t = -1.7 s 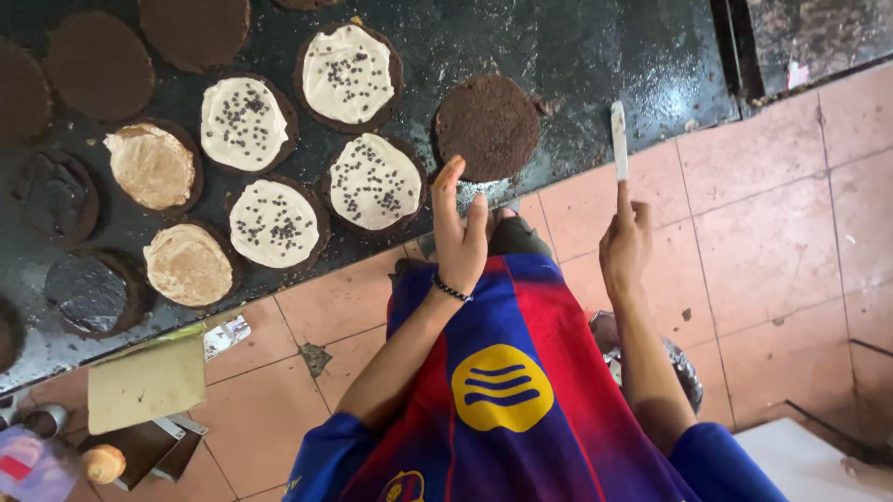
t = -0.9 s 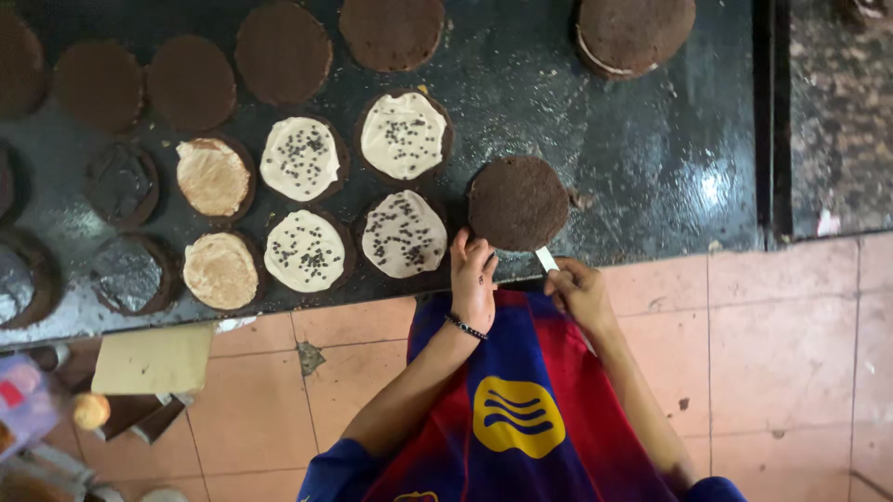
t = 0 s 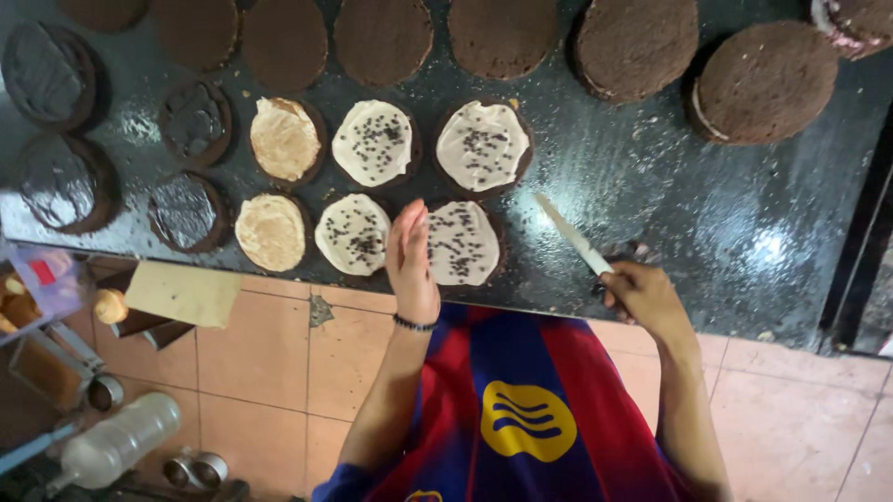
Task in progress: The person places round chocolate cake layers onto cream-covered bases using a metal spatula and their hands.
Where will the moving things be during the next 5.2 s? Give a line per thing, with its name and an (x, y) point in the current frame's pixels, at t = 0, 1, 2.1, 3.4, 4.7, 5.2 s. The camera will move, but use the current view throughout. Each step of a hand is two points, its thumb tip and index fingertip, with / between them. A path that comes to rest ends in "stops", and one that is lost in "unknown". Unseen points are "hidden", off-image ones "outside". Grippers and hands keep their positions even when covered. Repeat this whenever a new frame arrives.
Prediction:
metal spatula: (592, 257) (558, 207) (556, 268) (571, 144) (532, 259) (577, 293)
cake layer with white cream and chocolate chips: (483, 146) (519, 154) (430, 237) (485, 264) hidden hidden
plain round chocolate cake layer: (502, 31) (502, 31) (502, 31) (512, 73) (411, 242) (401, 235)
left hand: (419, 230)/(417, 209) (482, 125)/(511, 118) (383, 255)/(407, 230) (508, 81)/(507, 45) (484, 250)/(475, 204) (484, 237)/(474, 186)
right hand: (609, 278)/(604, 281) (560, 222)/(556, 227) (588, 287)/(590, 294) (571, 152)/(562, 160) (551, 279)/(547, 271) (588, 303)/(568, 274)

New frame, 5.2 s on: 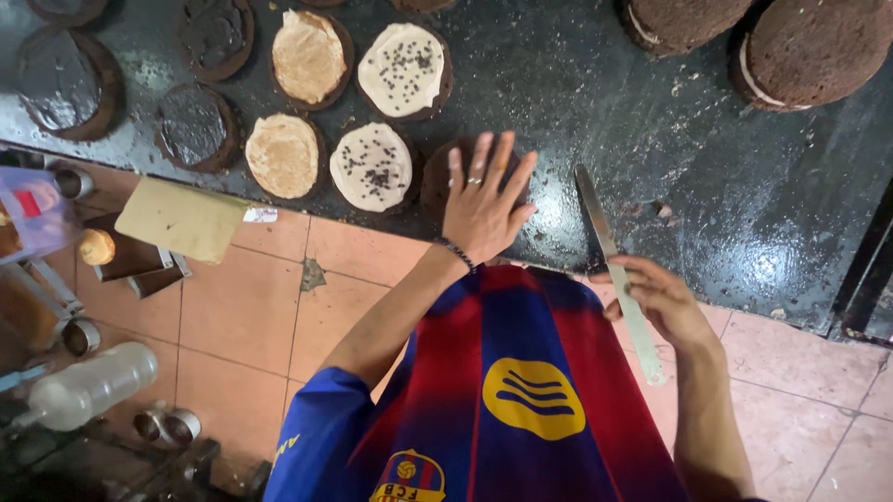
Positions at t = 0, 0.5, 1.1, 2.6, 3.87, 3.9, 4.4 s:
metal spatula: (618, 276) (677, 240) (618, 238) (791, 194) (548, 242) (550, 240) (564, 86)
plain round chocolate cake layer: (472, 185) (479, 189) (499, 193) (525, 160) (558, 170) (559, 164) outside
left hand: (533, 207)/(534, 151) (531, 199)/(522, 143) (537, 216)/(521, 158) (551, 204)/(548, 152) (498, 210)/(499, 192) (498, 208)/(499, 189) (439, 162)/(452, 144)
right hand: (629, 288)/(610, 257) (635, 225)/(638, 219) (578, 217)/(584, 207) (760, 195)/(762, 176) (554, 253)/(544, 258) (554, 252)/(544, 256) (567, 103)/(558, 96)

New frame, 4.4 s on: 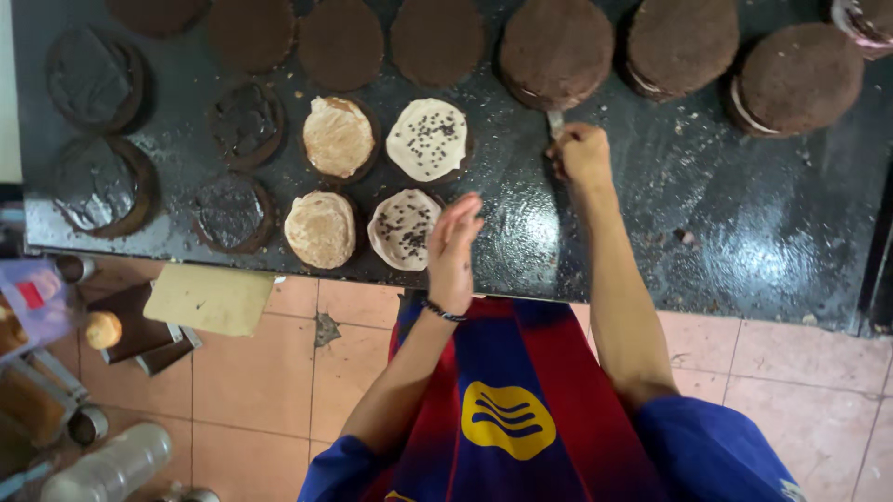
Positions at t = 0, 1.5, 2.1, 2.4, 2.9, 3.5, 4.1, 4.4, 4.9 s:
metal spatula: (557, 125) (540, 227) (521, 265) (559, 272) (557, 207) (587, 201) (543, 262) (529, 266) (529, 253)
plain round chocolate cake layer: (555, 50) (581, 65) stops
cake layer with white cream and chocolate chips: (428, 139) (469, 174) (414, 240) (422, 239) (452, 223) (452, 223) hidden hidden hidden
plain round chocolate cake layer: (438, 39) (438, 39) (438, 39) (438, 39) (438, 39) (527, 52) (466, 214) (457, 226) (439, 222)
left hand: (462, 219)/(470, 199) (425, 169)/(454, 155) (389, 236)/(417, 216) (396, 243)/(416, 223) (440, 251)/(418, 215) (524, 75)/(510, 57) (443, 228)/(450, 200) (421, 238)/(415, 220) (489, 245)/(485, 198)
right hand: (562, 139)/(552, 135) (551, 241)/(548, 244) (541, 278)/(540, 275) (598, 292)/(598, 292) (568, 226)/(559, 228) (603, 230)/(592, 232) (560, 283)/(549, 274) (548, 286)/(540, 277) (558, 274)/(552, 264)

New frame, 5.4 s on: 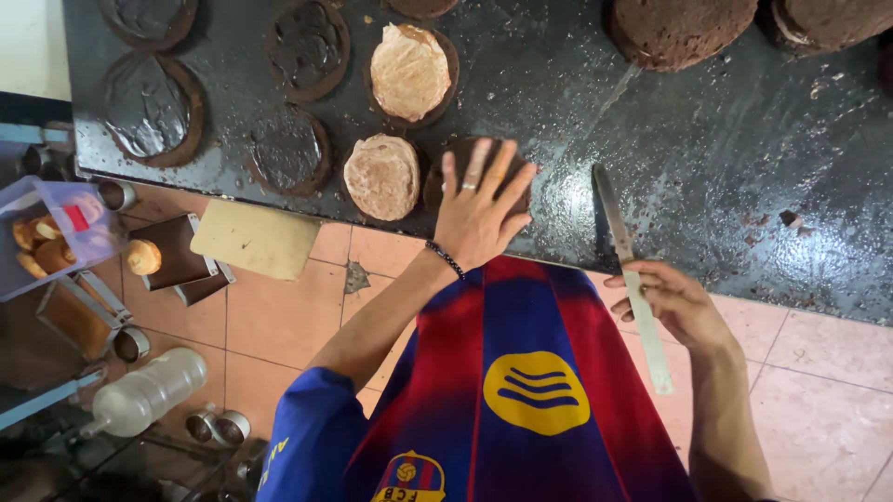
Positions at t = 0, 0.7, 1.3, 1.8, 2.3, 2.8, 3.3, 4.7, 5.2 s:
metal spatula: (631, 276) (745, 220) (590, 270) (605, 173) (485, 248) (659, 153) hidden (519, 254) (584, 59)
plain round chocolate cake layer: (477, 185) (487, 191) (486, 204) (480, 213) (480, 213) (448, 154) (524, 175) (513, 185) outside
left hand: (528, 219)/(531, 166) (499, 207)/(506, 154) (518, 227)/(519, 169) (352, 193)/(350, 152) (355, 225)/(368, 194) (463, 181)/(443, 142) (536, 175)/(528, 124) (452, 222)/(456, 203) (490, 77)/(510, 68)
right hand: (648, 290)/(628, 265) (702, 201)/(699, 203) (540, 242)/(556, 237) (512, 183)/(506, 165) (474, 226)/(477, 228) (625, 168)/(615, 153) (721, 309)/(704, 270) (523, 274)/(517, 260) (582, 68)/(572, 76)

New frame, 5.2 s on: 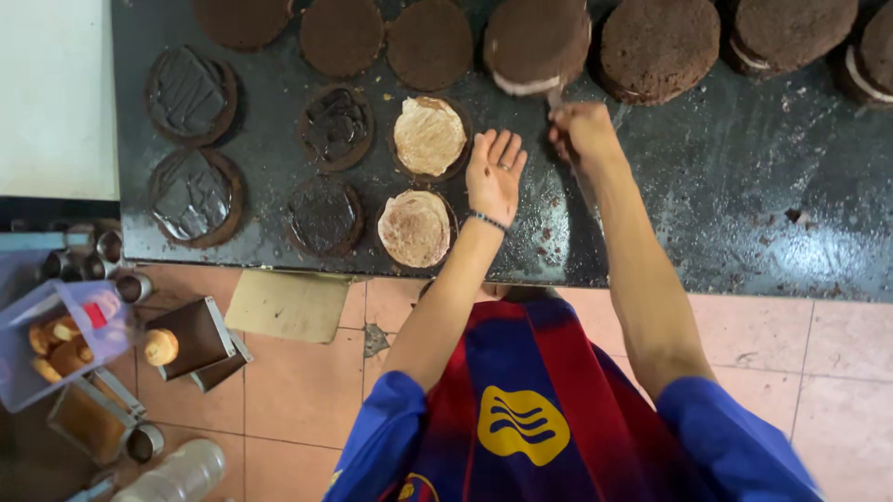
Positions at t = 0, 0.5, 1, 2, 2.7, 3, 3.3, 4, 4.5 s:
metal spatula: (558, 106) (530, 236) (490, 233) (484, 269) (541, 221) (487, 151) (510, 175) (493, 260) (487, 251)
plain round chocolate cake layer: (537, 40) (448, 39) stops
cake layer with tan cream: (430, 137) (430, 137) (434, 157) (364, 228) (308, 210) (308, 210) (308, 210) hidden hidden
plain round chocolate cake layer: (430, 45) (430, 45) (430, 45) (430, 45) (430, 45) (430, 45) (465, 60) (385, 225) (376, 228)
left hand: (480, 135)/(497, 125) (352, 238)/(362, 216) (413, 165)/(436, 157) (376, 237)/(392, 227) (366, 225)/(368, 211) (438, 145)/(439, 132) (467, 74)/(463, 56) (387, 238)/(401, 211) (375, 239)/(358, 211)
right hand: (558, 113)/(551, 121) (549, 254)/(543, 266) (509, 253)/(504, 263) (500, 283)/(498, 283) (556, 245)/(551, 250) (491, 164)/(488, 171) (526, 205)/(519, 211) (508, 276)/(504, 272) (505, 268)/(503, 265)

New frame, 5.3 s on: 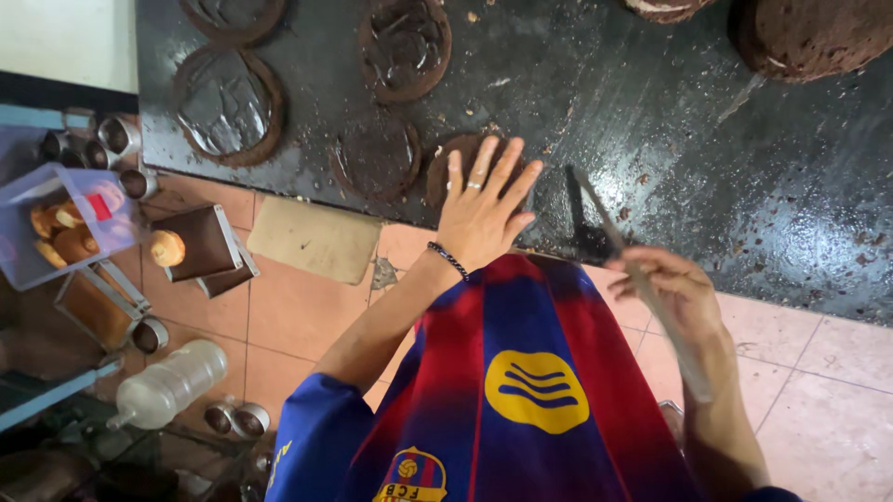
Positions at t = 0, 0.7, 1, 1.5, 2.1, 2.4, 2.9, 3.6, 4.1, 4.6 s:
metal spatula: (638, 276) (671, 240) (644, 277) (762, 164) (638, 247) (805, 112) (798, 291) (651, 297) (638, 277) (596, 274)
plain round chocolate cake layer: (474, 181) (503, 202) (513, 207) (599, 128) (599, 128) (599, 128) (629, 146) (628, 155) stops
left hand: (532, 217)/(537, 161) (537, 209)/(532, 149) (518, 200)/(497, 150) (484, 189)/(490, 156) (489, 215)/(489, 185) (555, 179)/(520, 140) (625, 169)/(626, 100) (535, 224)/(532, 183) (522, 218)/(506, 179) (523, 211)/(508, 181)
right hand: (650, 273)/(628, 251) (599, 231)/(607, 225) (590, 253)/(597, 245) (642, 177)/(626, 159) (624, 222)/(617, 229) (753, 141)/(730, 131) (796, 339)/(808, 295) (624, 332)/(649, 304) (635, 281)/(615, 291) (615, 310)/(603, 321)

